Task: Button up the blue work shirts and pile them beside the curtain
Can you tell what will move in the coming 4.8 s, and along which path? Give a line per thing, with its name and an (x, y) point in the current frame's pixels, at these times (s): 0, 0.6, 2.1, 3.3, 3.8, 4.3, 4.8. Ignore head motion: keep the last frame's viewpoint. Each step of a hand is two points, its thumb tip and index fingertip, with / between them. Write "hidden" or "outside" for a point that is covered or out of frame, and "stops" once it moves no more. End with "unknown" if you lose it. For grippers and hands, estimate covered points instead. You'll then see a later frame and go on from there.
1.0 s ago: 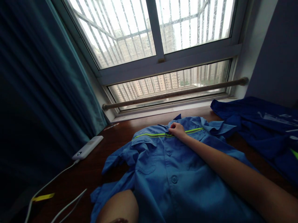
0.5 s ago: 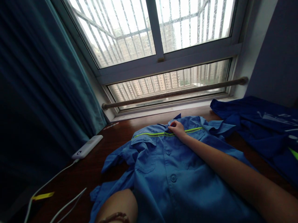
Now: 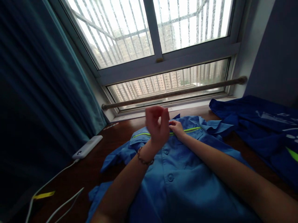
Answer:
light blue work shirt: (170, 167) (169, 166) (169, 166) (171, 156) stops
left hand: (163, 112)/(162, 112) (166, 130)/(165, 131) (165, 131)/(166, 133) (166, 134)/(165, 136) (166, 136)/(164, 138) (166, 133)/(164, 137) (166, 132)/(166, 135)
right hand: (169, 127)/(167, 124) (168, 124)/(167, 122) (168, 130)/(165, 127) (164, 135)/(162, 135) (166, 138)/(167, 137) (167, 135)/(169, 137) (170, 130)/(170, 129)

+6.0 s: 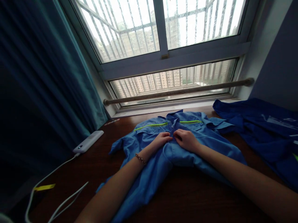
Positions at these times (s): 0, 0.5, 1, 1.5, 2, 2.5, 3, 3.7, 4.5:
light blue work shirt: (172, 147) (169, 149) (172, 150) (172, 151) (180, 143) (177, 148) (171, 148) (169, 149) (172, 151)
left hand: (174, 140)/(172, 139) (172, 139)/(172, 138) (172, 138)/(169, 141) (172, 139)/(174, 139) (184, 153)/(187, 135) (178, 143)/(180, 141) (173, 139)/(172, 141) (172, 140)/(171, 142) (170, 138)/(171, 144)
right hand: (176, 137)/(174, 137) (174, 141)/(172, 139) (174, 140)/(175, 142) (175, 138)/(174, 132) (190, 112)/(191, 114) (188, 112)/(190, 109) (174, 139)/(173, 140) (173, 143)/(170, 142) (174, 141)/(172, 140)

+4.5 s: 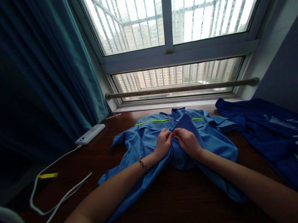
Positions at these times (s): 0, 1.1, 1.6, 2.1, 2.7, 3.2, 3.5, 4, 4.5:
light blue work shirt: (174, 146) (174, 146) (177, 148) (176, 147) (174, 138) (175, 141) stops
left hand: (173, 133)/(173, 139) (175, 134)/(177, 135) (177, 138)/(179, 138) (177, 135)/(179, 134) (171, 134)/(170, 139) (178, 134)/(178, 136) (179, 139)/(175, 138) (174, 138)/(174, 134) (176, 138)/(174, 135)
right hand: (176, 136)/(174, 135) (176, 136)/(178, 137) (176, 138)/(177, 141) (178, 135)/(179, 138) (193, 114)/(193, 118) (191, 115)/(190, 114) (182, 127)/(178, 118) (176, 133)/(176, 135) (178, 138)/(176, 135)

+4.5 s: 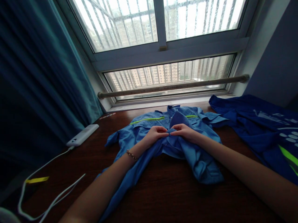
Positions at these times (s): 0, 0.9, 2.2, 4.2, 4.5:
light blue work shirt: (168, 141) (167, 142) (168, 143) (163, 135) (164, 135)
left hand: (170, 135)/(168, 133) (170, 134)/(164, 138) (171, 136)/(169, 134) unknown
right hand: (171, 135)/(170, 132) (170, 137)/(173, 136) (170, 131)/(171, 131) (188, 120)/(192, 117) (179, 122)/(182, 119)

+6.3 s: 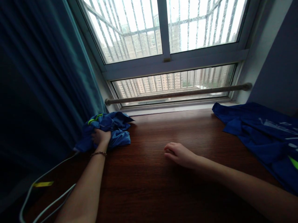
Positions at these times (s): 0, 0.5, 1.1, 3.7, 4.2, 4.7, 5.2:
light blue work shirt: (107, 129) (105, 131) (100, 133) stops
dark blue work shirt: (267, 133) (267, 133) (271, 135) (198, 177) (191, 176) (190, 177) (194, 176)
left hand: (112, 130)/(99, 129) (140, 126)/(137, 120) (136, 128)/(131, 129) (142, 119)/(142, 116) (179, 173)/(185, 155) (137, 115)/(136, 115) (141, 121)/(136, 116)
right hand: (166, 154)/(165, 153) (167, 157)/(165, 154) (230, 120)/(236, 119) (210, 114)/(211, 110) (208, 187)/(205, 176) (248, 118)/(243, 118) (229, 123)/(233, 117)

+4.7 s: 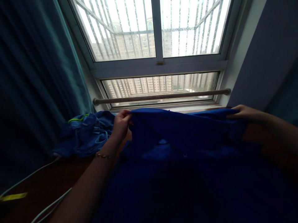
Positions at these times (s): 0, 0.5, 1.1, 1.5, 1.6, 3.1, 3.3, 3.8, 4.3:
left hand: (132, 115)/(130, 114) (135, 121)/(130, 116) (165, 135)/(161, 136) (178, 130)/(176, 130) (177, 130)/(176, 129) (177, 128)/(175, 127) (177, 126)/(176, 127) (185, 133)/(180, 134) (173, 131)/(171, 132)
right hand: (228, 117)/(224, 117) (214, 122)/(217, 117) (177, 129)/(178, 124) (181, 128)/(182, 127) (182, 127)/(182, 126) (177, 130)/(178, 131) (178, 128)/(179, 128) (191, 113)/(190, 114) (176, 131)/(175, 131)

